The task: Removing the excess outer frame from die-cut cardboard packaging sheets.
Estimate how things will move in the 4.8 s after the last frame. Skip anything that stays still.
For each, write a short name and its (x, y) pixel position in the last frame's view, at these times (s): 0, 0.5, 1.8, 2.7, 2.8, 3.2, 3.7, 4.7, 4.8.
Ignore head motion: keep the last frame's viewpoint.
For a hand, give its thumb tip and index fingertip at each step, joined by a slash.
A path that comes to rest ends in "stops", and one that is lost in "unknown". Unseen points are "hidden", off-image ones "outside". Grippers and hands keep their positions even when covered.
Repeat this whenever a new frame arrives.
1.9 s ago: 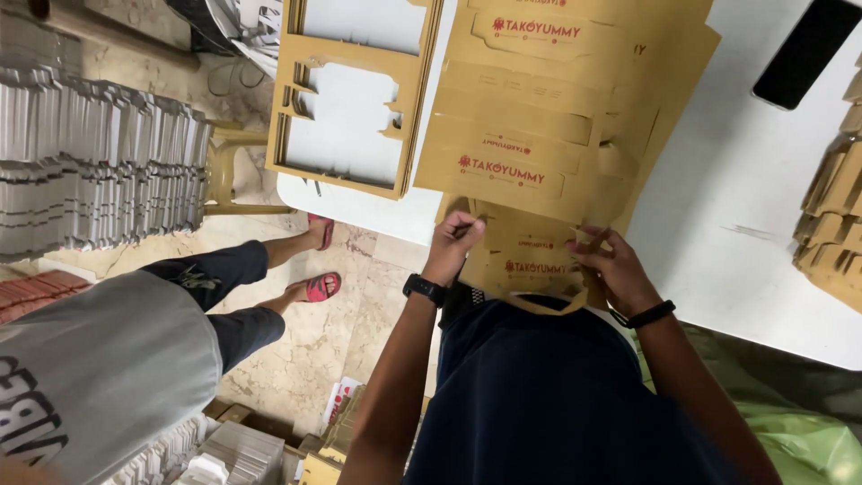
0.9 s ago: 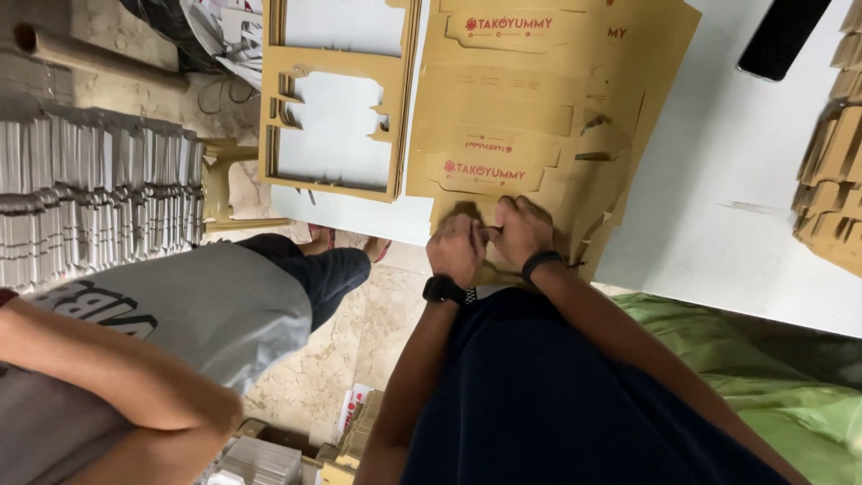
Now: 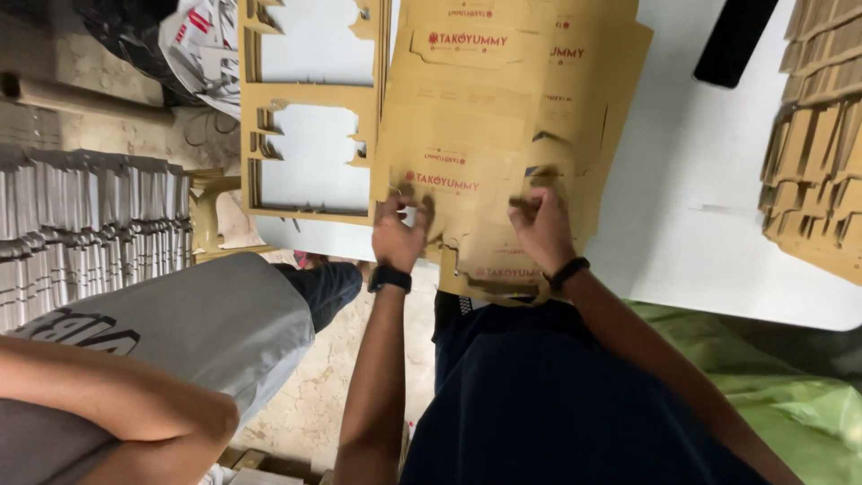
brown cardboard waste frame strips: (461, 89) (471, 120) (473, 116) (484, 124) (484, 121) (496, 126) stops
brown TAKOYUMMY box blank: (469, 24) (466, 46) (466, 46) (476, 57) (476, 56) (476, 65) stops
brown TAKOYUMMY box blank: (450, 148) (469, 181) (469, 181) (494, 185) (496, 184) (509, 187) stops
left hand: (423, 210)/(411, 205) (519, 219)/(529, 164) (524, 226)/(529, 195) (427, 180)/(418, 181) (424, 180)/(415, 178) (453, 211)/(439, 211) (451, 219)/(441, 223) (453, 234)/(440, 238) (452, 235)/(443, 240)
right hand: (509, 210)/(532, 195) (532, 209)/(536, 202) (523, 188)/(529, 193) (557, 166)/(557, 163) (561, 168)/(562, 168) (474, 213)/(476, 215) (455, 219)/(471, 219) (479, 228)/(493, 236) (477, 231)/(493, 238)

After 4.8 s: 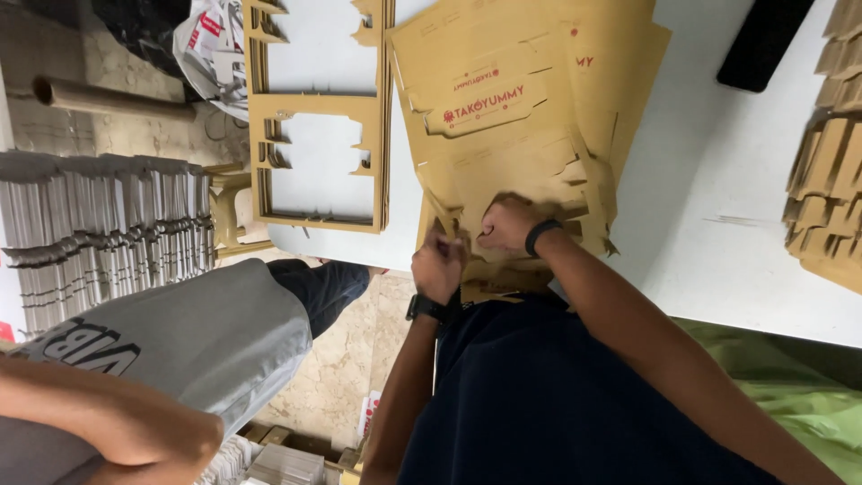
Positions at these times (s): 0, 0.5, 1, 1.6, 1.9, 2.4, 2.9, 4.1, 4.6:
brown cardboard waste frame strips: (493, 140) (498, 140) (500, 135) (507, 150) (512, 182) (510, 230) (512, 245) (528, 256) (544, 228)
brown TAKOYUMMY box blank: (477, 71) (479, 68) (478, 69) (483, 76) (479, 118) (483, 181) (484, 199) (518, 206) (526, 161)
brown TAKOYUMMY box blank: (512, 202) (515, 223) (526, 220) (545, 243) stops
left hand: (457, 240)/(448, 245) (447, 233)/(439, 247) (426, 167)/(432, 172) (457, 189)/(457, 180) (475, 235)/(478, 222) (532, 194)/(511, 121) (550, 229)/(534, 160) (465, 210)/(441, 196) (458, 216)/(441, 211)
right hand: (482, 238)/(498, 244) (482, 210)/(478, 184) (486, 212)/(489, 193) (580, 96)/(585, 97) (548, 127)/(586, 99) (559, 200)/(568, 202) (562, 214)/(568, 220) (578, 168)/(569, 152) (505, 211)/(501, 206)

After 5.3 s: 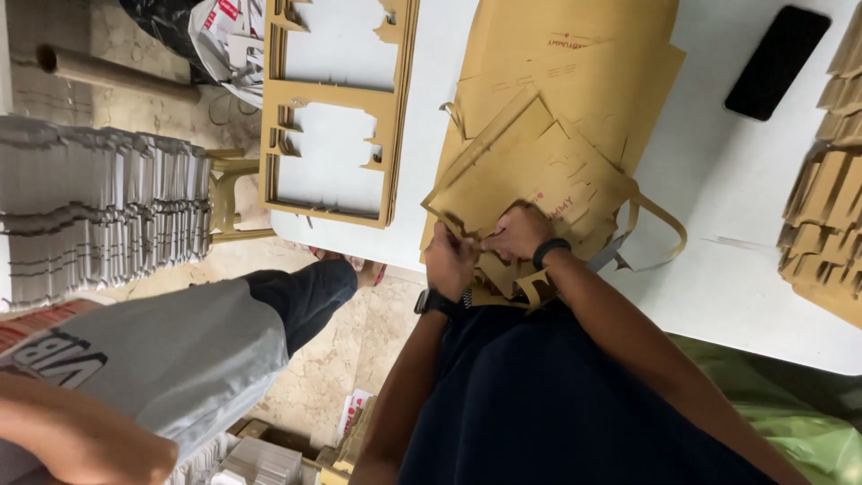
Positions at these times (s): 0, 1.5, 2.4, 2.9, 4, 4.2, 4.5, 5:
brown cardboard waste frame strips: (545, 236) (528, 225) (558, 305) (552, 260) (661, 300) (787, 309) (779, 282) (765, 265)
brown TAKOYUMMY box blank: (536, 182) (522, 188) (522, 188) (522, 188) (511, 113) (506, 99) stops
brown TAKOYUMMY box blank: (578, 239) (578, 239) (578, 239) (578, 239) (588, 101) (576, 70) stops
left hand: (471, 239)/(457, 235) (492, 255)/(478, 231) (583, 334)/(576, 326) (514, 284)/(521, 261) (566, 245)/(579, 207) (567, 235)/(563, 192) (526, 245)/(535, 236) (529, 267)/(490, 235)
right hand: (477, 248)/(501, 253) (572, 185)/(608, 148) (617, 320)/(637, 296) (610, 233)/(624, 230) (845, 276)/(824, 290) outside outside outside/(857, 251)

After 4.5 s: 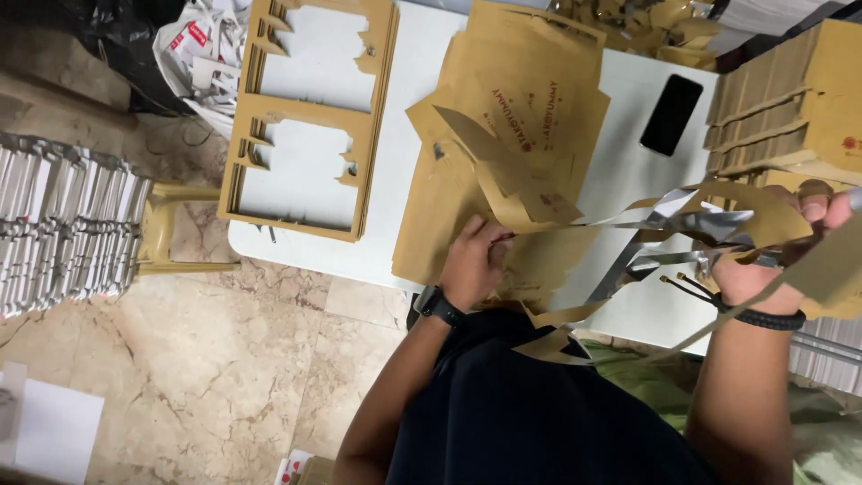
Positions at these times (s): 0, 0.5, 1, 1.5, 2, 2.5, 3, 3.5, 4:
brown cardboard waste frame strips: (714, 249) (702, 236) (590, 264) (451, 268) (448, 258) (453, 257) (443, 274) (444, 270) (459, 248)
left hand: (504, 242)/(513, 233) (511, 258)/(475, 230) (490, 213)/(467, 223) (460, 228)/(449, 235) (432, 252)/(427, 253) (451, 223)/(441, 226) (462, 226)/(452, 223) (462, 217)/(460, 223) (458, 236)/(447, 243)
right hand: (835, 196)/(809, 220) (782, 197)/(763, 218) (572, 208)/(575, 214) (478, 235)/(512, 217) (484, 233)/(515, 216) (484, 230)/(517, 214) (469, 226)/(507, 204) (469, 228)/(504, 202) (489, 208)/(512, 199)

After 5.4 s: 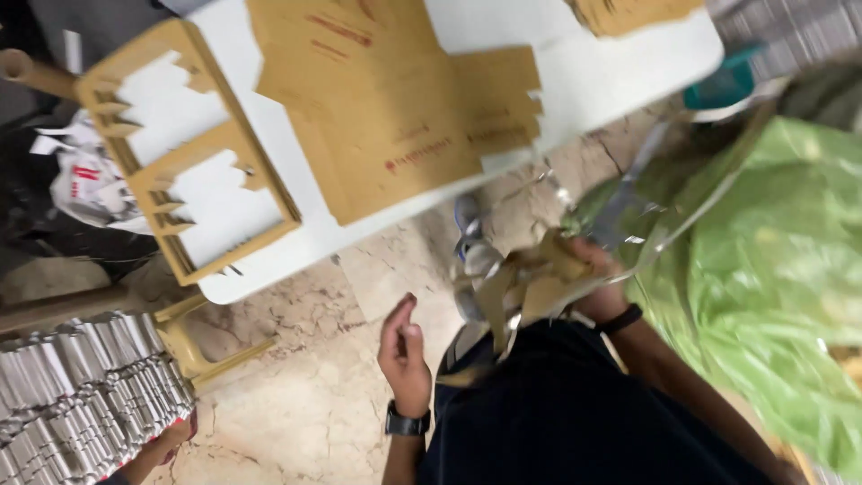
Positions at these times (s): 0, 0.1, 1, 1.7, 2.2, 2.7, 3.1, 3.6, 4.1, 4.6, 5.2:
brown cardboard waste frame strips: (545, 283) (612, 278) outside hidden hidden hidden hidden hidden hidden hidden hidden
brown TAKOYUMMY box blank: (492, 101) (492, 101) (492, 101) (492, 101) (492, 101) (492, 101) (492, 101) (497, 90) (513, 62) (402, 87) (391, 118)
green plastic trash bag: (761, 276) (761, 276) outside outside (803, 247) (703, 222) stops
left hand: (414, 326)/(411, 302) (413, 334)/(416, 312) (837, 377)/(846, 369) outside (841, 330)/(849, 308) (516, 277)/(518, 265) (376, 222)/(381, 209) (381, 152)/(366, 128) (375, 162)/(343, 141) (346, 149)/(343, 150) (328, 135)/(317, 135)
right hand: (579, 245)/(563, 244) (653, 263)/(645, 258) outside (799, 268)/(797, 265) (856, 371)/outside (853, 275)/outside (547, 157)/(554, 153) (521, 138)/(532, 146) (551, 96)/(572, 94) (441, 120)/(452, 114) (456, 116)/(481, 100)

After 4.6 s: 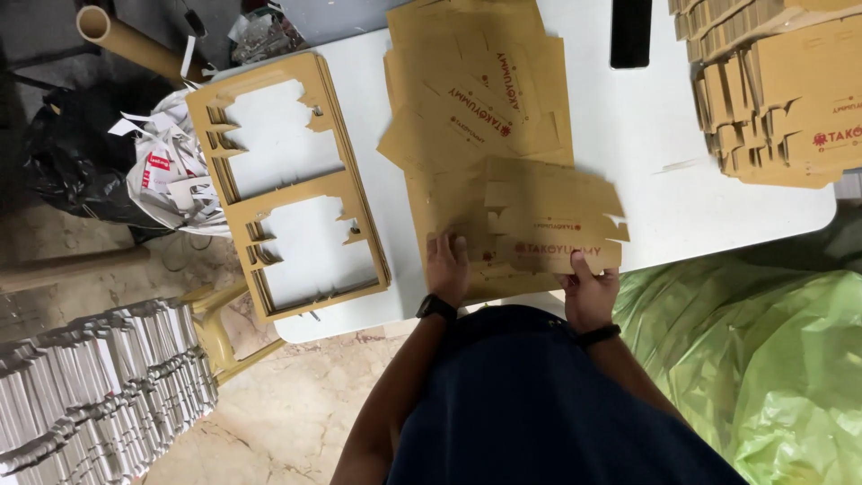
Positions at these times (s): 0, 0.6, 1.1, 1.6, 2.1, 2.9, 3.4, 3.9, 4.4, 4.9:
brown TAKOYUMMY box blank: (448, 132) (448, 132) (456, 135) (454, 148) (468, 189) (504, 204) (483, 210) (488, 219) (516, 220) outside
brown TAKOYUMMY box blank: (485, 81) (485, 81) (485, 81) (485, 81) (485, 81) (488, 85) (520, 86) (507, 214) (527, 216) outside
brown TAKOYUMMY box blank: (555, 216) (516, 219) (516, 219) (519, 204) (502, 216) (509, 213) (494, 216) (499, 227) (522, 226) outside
left hand: (462, 237)/(453, 232) (449, 221)/(434, 214) (431, 151)/(389, 118) (401, 158)/(382, 144) (454, 168)/(467, 156) (469, 212)/(452, 202) (448, 216)/(420, 201) (427, 216)/(417, 218) (488, 214)/(469, 187) (481, 235)/(478, 220)
right hand: (576, 247)/(588, 243) (578, 230)/(606, 220) (531, 204)/(530, 149) (549, 183)/(548, 171) (457, 179)/(456, 177) (500, 101)/(532, 45) (561, 70)/(568, 70) (538, 186)/(556, 177) (568, 211)/(564, 189) outside

